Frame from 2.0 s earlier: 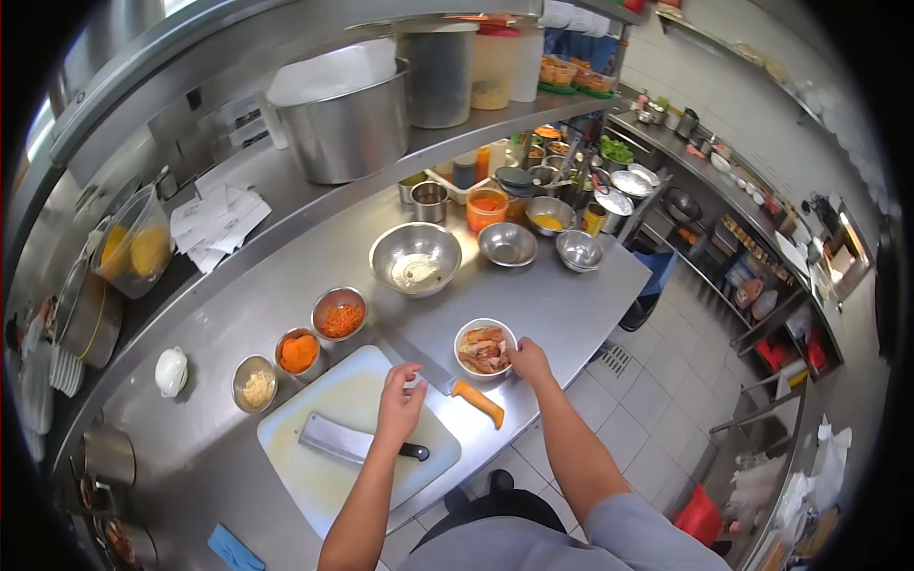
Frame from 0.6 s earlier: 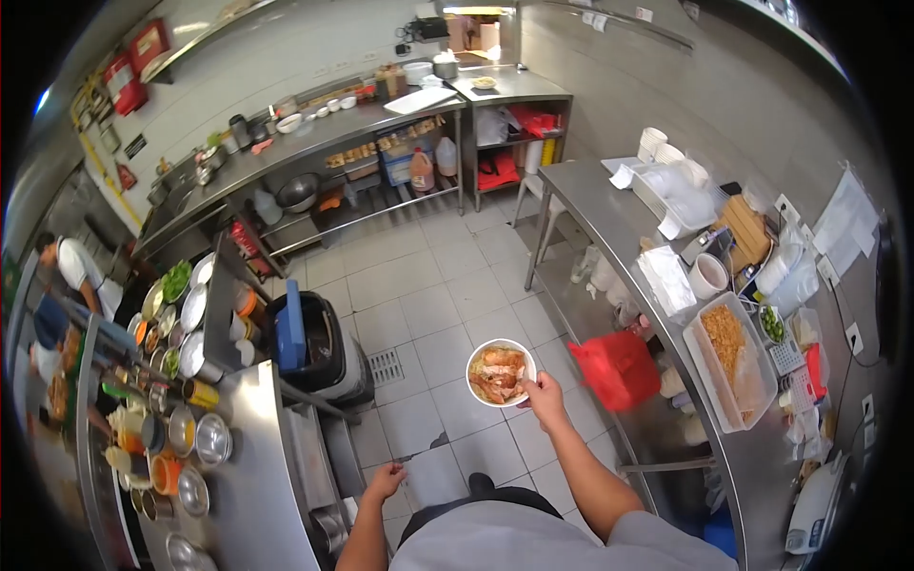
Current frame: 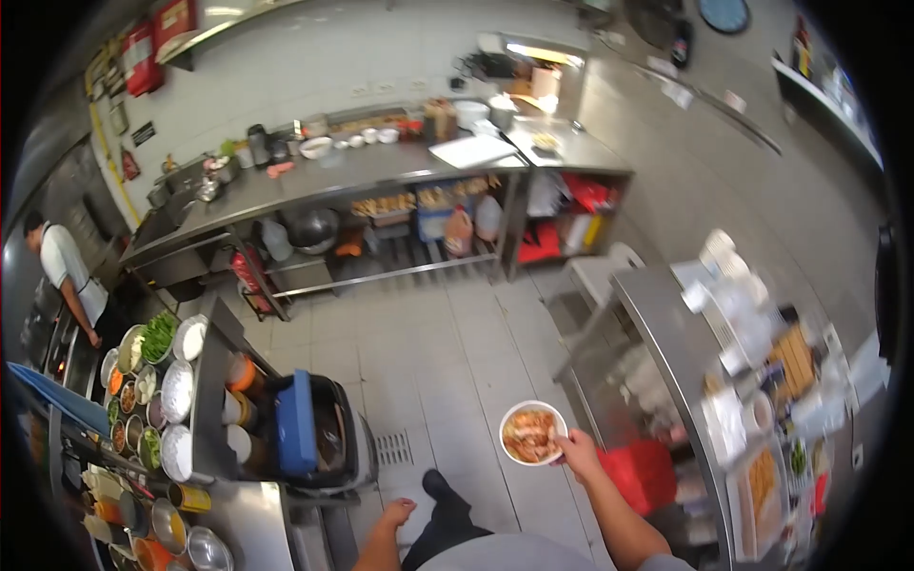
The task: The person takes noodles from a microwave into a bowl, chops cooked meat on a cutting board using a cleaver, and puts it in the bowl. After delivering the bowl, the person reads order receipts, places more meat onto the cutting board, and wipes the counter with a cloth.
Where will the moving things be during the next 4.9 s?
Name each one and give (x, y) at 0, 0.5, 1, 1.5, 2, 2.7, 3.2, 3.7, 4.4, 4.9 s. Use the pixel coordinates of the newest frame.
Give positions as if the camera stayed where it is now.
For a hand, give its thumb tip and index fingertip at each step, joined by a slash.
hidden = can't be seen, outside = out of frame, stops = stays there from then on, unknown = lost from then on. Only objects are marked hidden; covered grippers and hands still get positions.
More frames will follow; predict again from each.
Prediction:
white paper bowl of noodles and meat: (531, 434) (419, 240) (357, 156) hidden hidden hidden hidden hidden hidden hidden
left hand: (418, 501)/(413, 500) (337, 388)/(336, 391) (316, 347)/(315, 356) (350, 386)/(352, 397) (442, 518)/(446, 524) outside unknown
right hand: (556, 433)/(559, 441) (435, 240)/(438, 243) (363, 155)/(365, 159) (307, 261)/(311, 266) (375, 474)/(372, 473) outside unknown

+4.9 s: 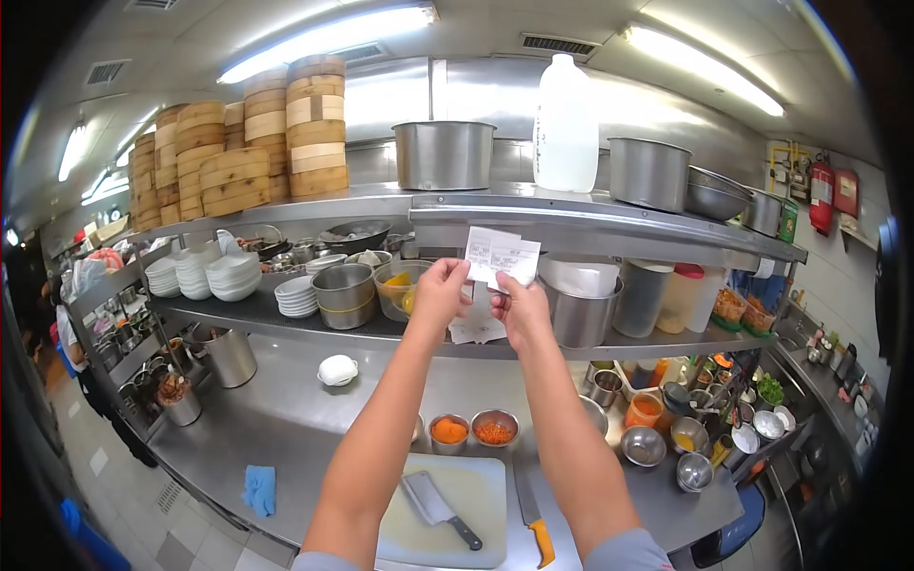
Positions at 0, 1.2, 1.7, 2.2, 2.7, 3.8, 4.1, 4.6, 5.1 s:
blue cloth: (260, 488) hidden hidden hidden (318, 503) stops
white order receipt: (516, 261) (516, 241) stops
white order receipt: (764, 267) (764, 267) (764, 267) (764, 267) (752, 271) (619, 257) stops

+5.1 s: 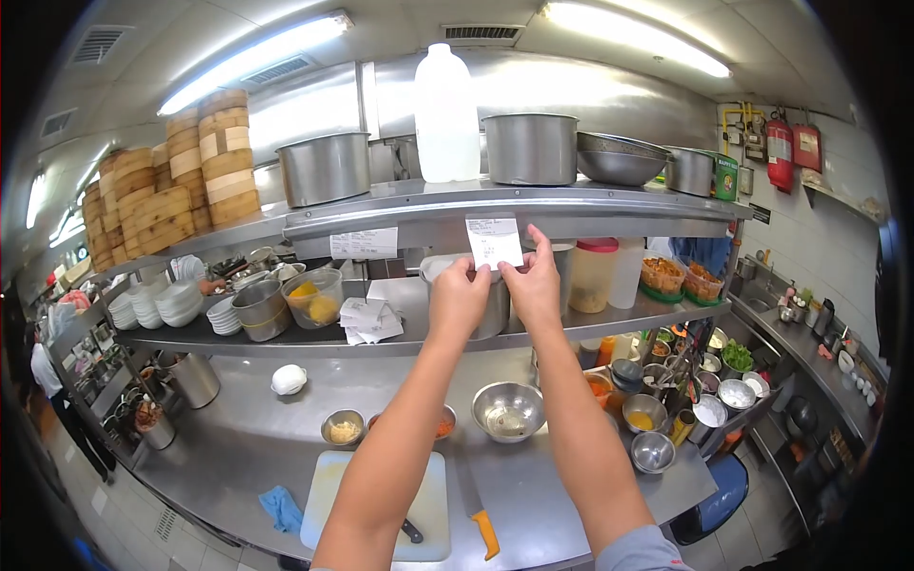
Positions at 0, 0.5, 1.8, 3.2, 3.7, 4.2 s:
small piece of cooked meat: hidden hidden hidden (132, 400) (118, 415) (117, 416)
left hand: (485, 263)/(481, 266) (490, 265)/(493, 267) (207, 484)/(206, 484) (137, 406)/(126, 395) (122, 413)/(114, 412) (121, 412)/(114, 412)
right hand: (505, 263)/(532, 224) (496, 261)/(523, 227) (317, 548)/(316, 545) (143, 402)/(144, 389) (142, 398)/(139, 385) (146, 400)/(145, 393)

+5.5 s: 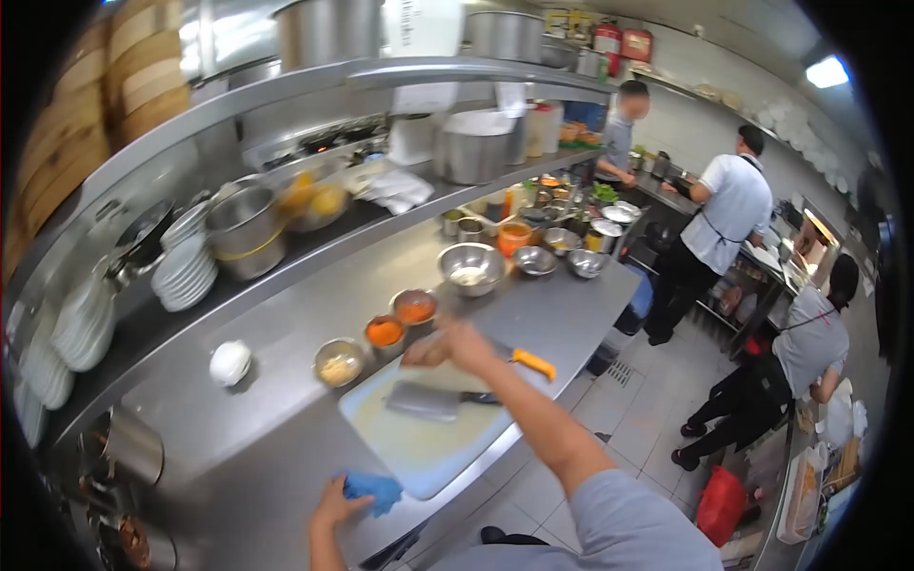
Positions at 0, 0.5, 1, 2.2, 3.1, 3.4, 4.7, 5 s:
cleaver with black handle: (436, 401) (429, 406) (419, 419) (577, 426) (646, 404) (622, 458) (542, 441) (536, 443)
blue cloth: (373, 491) (384, 472) (382, 444) (581, 383) (598, 421) (437, 391) (447, 412) (461, 424)
large piece of cooked meat: (427, 350) (446, 364) stops
left hand: (370, 498)/(347, 471) (398, 469)/(377, 459) (365, 432)/(363, 426) (571, 364)/(580, 362) (583, 393)/(591, 397) (435, 368)/(434, 367) (443, 405)/(434, 401) (457, 424)/(450, 419)
right hand: (450, 341)/(442, 333) (497, 404)/(490, 389) (474, 437)/(471, 426) (629, 475)/(636, 461) (663, 426)/(662, 433) (636, 467)/(637, 473) (571, 437)/(571, 438) (540, 427)/(543, 431)

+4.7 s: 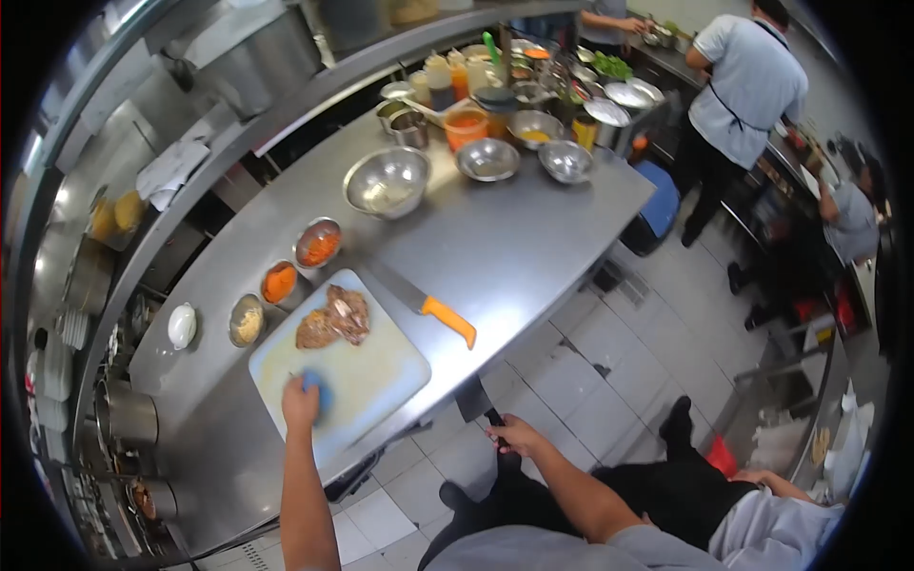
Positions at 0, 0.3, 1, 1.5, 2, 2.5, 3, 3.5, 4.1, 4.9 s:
blue cloth: (314, 391) (321, 417) (322, 417) (322, 416) (482, 354) (449, 271) (452, 275) (455, 282) (460, 288) (460, 288)
small empty steel bowl: (566, 161) (566, 161) (566, 161) (566, 161) (566, 161) (566, 161) (559, 164) (550, 158) (552, 245) (416, 442)
left hand: (309, 382)/(305, 375) (314, 411)/(308, 403) (313, 408)/(307, 398) (316, 411)/(308, 402) (492, 343)/(485, 330) (482, 283)/(469, 264) (497, 283)/(475, 266) (501, 286)/(479, 269) (519, 251)/(501, 245) (386, 467)/(383, 456)
right hand: (486, 426)/(491, 424) (460, 398)/(468, 400) (435, 384)/(436, 384) (519, 443)/(520, 435) (545, 346)/(547, 335) (589, 183)/(595, 175) (577, 160)/(583, 147) (572, 138)/(572, 136) (576, 230)/(572, 230) (460, 413)/(458, 415)

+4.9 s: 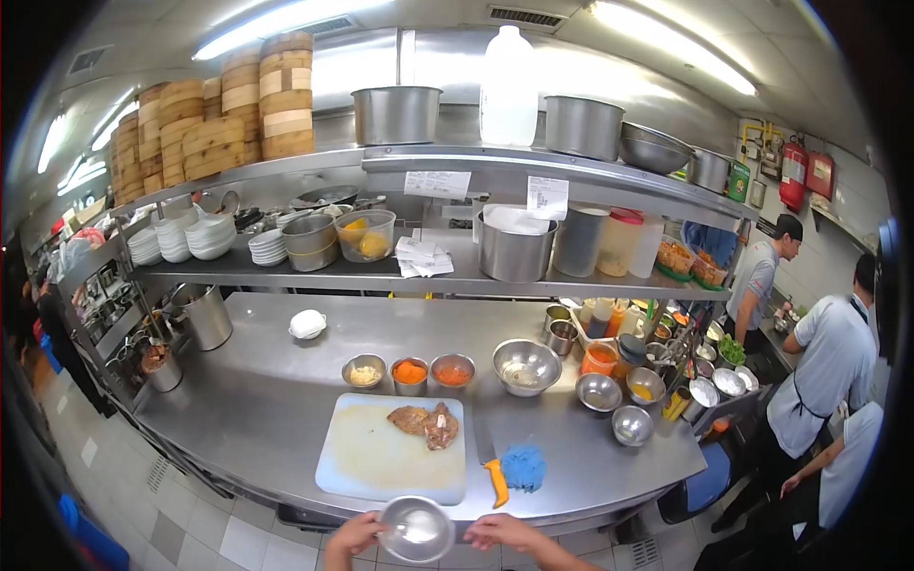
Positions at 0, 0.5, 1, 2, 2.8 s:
small empty steel bowl: (416, 530) (303, 569) outside (90, 498) (57, 445)

